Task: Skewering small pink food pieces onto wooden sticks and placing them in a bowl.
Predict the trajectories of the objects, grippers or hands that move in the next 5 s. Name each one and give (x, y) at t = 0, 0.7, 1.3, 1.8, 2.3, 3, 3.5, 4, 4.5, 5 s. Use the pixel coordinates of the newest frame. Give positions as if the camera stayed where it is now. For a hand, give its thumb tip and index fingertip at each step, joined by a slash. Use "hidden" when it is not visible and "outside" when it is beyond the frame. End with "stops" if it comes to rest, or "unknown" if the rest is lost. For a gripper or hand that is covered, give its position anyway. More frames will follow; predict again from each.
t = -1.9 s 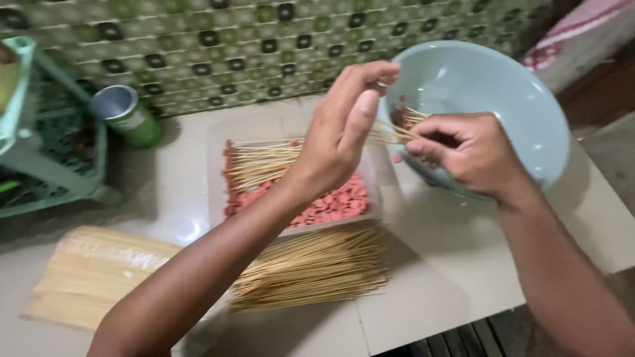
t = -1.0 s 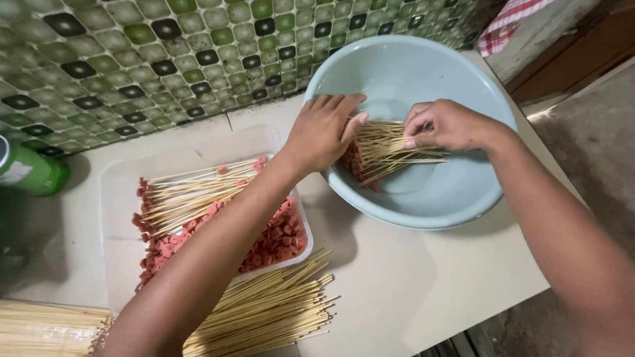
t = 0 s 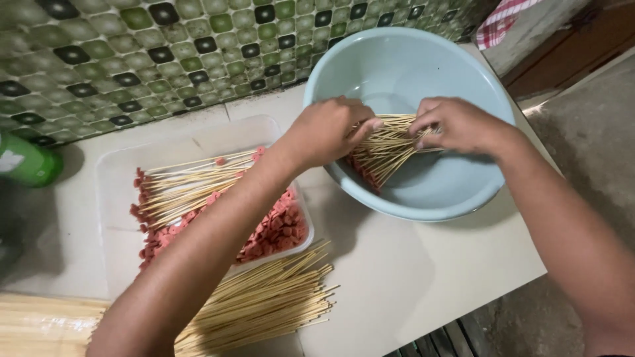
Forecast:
bunch of skewers with pink pieces: hidden hidden (151, 204) (166, 191) (164, 194) (162, 197) (164, 186) (139, 200) (152, 217) (304, 199)
left hand: (376, 123)/(370, 127) (136, 220)/(170, 209) (133, 182)/(146, 180) (128, 177)/(143, 166) (126, 175)/(144, 167) (120, 174)/(142, 165) (85, 163)/(112, 150) (3, 183)/(76, 145) (64, 211)/(129, 189) (258, 186)/(297, 179)
right hand: (421, 149)/(410, 138) (228, 216)/(221, 207) (178, 199)/(162, 193) (200, 195)/(200, 185) (204, 200)/(201, 188) (207, 200)/(208, 193) (191, 190)/(194, 185) (156, 195)/(156, 196) (171, 226)/(169, 230) (319, 204)/(320, 210)

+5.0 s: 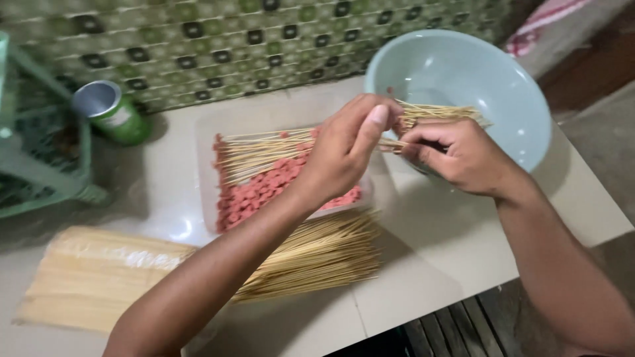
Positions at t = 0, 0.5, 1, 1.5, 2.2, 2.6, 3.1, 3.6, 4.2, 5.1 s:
bunch of skewers with pink pieces: (389, 145) (459, 120) (426, 119) (423, 121) hidden hidden hidden hidden hidden hidden
left hand: (383, 109)/(403, 113) (459, 105)/(457, 99) (415, 139)/(411, 134) (415, 141)/(407, 140) (357, 147)/(358, 142) (239, 173)/(245, 167) (235, 142)/(243, 143) (228, 143)/(238, 140) stops
right hand: (403, 148)/(401, 155) (481, 129)/(475, 136) (443, 131)/(453, 131) (444, 127)/(438, 127) (416, 118)/(406, 112) (281, 158)/(272, 151) (264, 159)/(255, 155) (271, 168)/(275, 162) stops

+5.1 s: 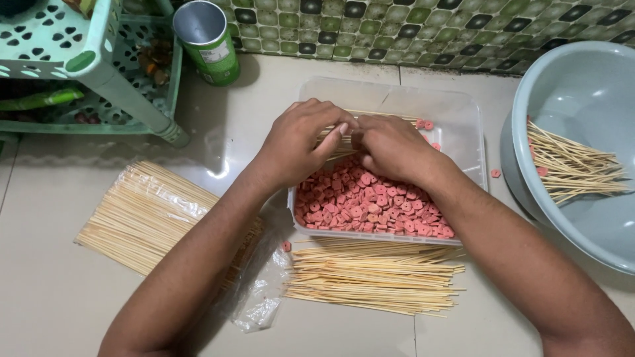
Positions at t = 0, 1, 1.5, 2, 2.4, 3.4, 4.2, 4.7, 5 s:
bunch of skewers with pink pieces: (345, 141) (341, 130) (423, 163) outside outside (569, 153) hidden hidden hidden
left hand: (342, 129)/(353, 129) (284, 69)/(321, 53) (416, 129)/(461, 114) outside outside (553, 158)/(552, 151) (528, 190)/(565, 176) (356, 187)/(376, 170) (331, 123)/(349, 117)
right hand: (366, 160)/(370, 152) (369, 141)/(361, 137) (447, 177)/(429, 172) outside outside (580, 169)/(571, 162) (625, 196)/(613, 188) (439, 189)/(425, 180) (374, 149)/(368, 139)

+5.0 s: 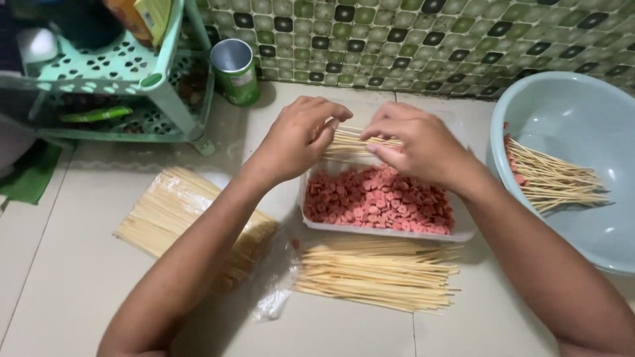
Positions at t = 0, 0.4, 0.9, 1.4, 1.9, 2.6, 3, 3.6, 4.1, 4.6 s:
bunch of skewers with pink pieces: (347, 145) (344, 142) (338, 140) (338, 140) (337, 140) (336, 136) (343, 134) (419, 150) (563, 175) outside
left hand: (334, 125)/(348, 121) (336, 124)/(348, 123) (322, 115)/(342, 121) (322, 113)/(341, 120) (323, 114)/(342, 122) (318, 109)/(340, 116) (309, 93)/(340, 82) (429, 114)/(452, 104) (584, 168)/(607, 149) outside
right hand: (369, 147)/(364, 138) (357, 155)/(356, 147) (358, 162)/(354, 147) (356, 161)/(351, 144) (355, 161)/(356, 153) (358, 154)/(354, 152) (358, 146)/(349, 146) (422, 157)/(420, 166) (555, 185)/(546, 203) (629, 194)/(615, 206)

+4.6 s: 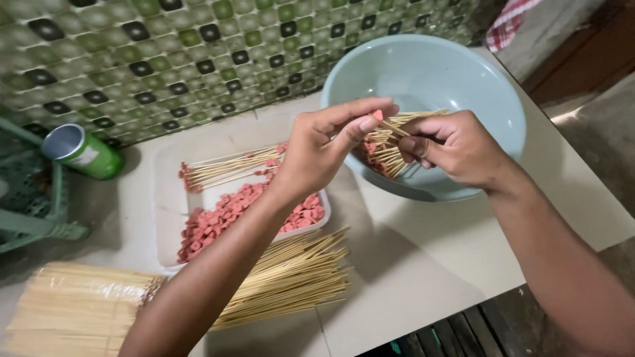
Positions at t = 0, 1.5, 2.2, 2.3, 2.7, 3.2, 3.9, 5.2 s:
bunch of skewers with pink pieces: (393, 127) (383, 112) hidden hidden hidden hidden hidden hidden
bunch of skewers with pink pieces: (228, 169) (228, 169) (228, 169) (228, 169) (228, 169) (228, 169) (212, 175) (213, 182)
left hand: (379, 120)/(392, 98) (352, 108)/(359, 96) (323, 109)/(330, 94) (308, 111)/(315, 100) (194, 147)/(203, 131) (177, 160)/(191, 149) (154, 158)/(167, 141) (148, 155)/(166, 142)
right hand: (401, 139)/(402, 152) (403, 119)/(388, 112) (400, 109)/(395, 99) (394, 98)/(389, 87) (282, 150)/(276, 135) (218, 180)/(210, 164) (225, 178)/(230, 170) (230, 185)/(235, 178)

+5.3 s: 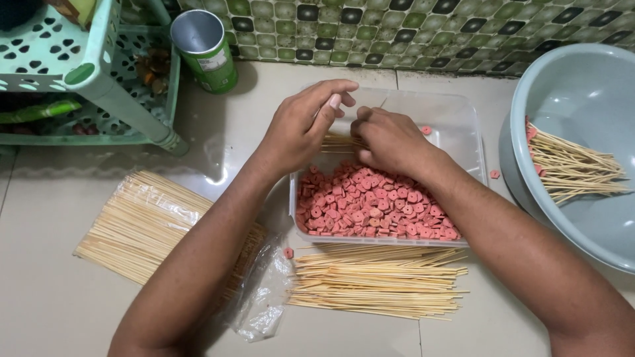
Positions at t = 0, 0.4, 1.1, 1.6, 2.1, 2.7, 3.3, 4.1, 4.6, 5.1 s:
bunch of skewers with pink pieces: (341, 142) (343, 138) (338, 121) (379, 168) (571, 208) (633, 127) (569, 128) (570, 136) hidden hidden
left hand: (333, 96)/(356, 85) (331, 97)/(354, 86) (319, 88)/(337, 68) (375, 123)/(403, 107) outside (583, 107)/(594, 92) (550, 109)/(545, 107) (565, 100)/(577, 99) (530, 145)/(563, 129) (389, 239)/(418, 224)
right hand: (362, 155)/(363, 144) (362, 155)/(364, 142) (358, 134)/(358, 137) (399, 185)/(397, 169) (589, 233)/(591, 220) outside/(632, 135) (589, 140)/(567, 124) (602, 129)/(585, 110) outside (470, 275)/(465, 259)

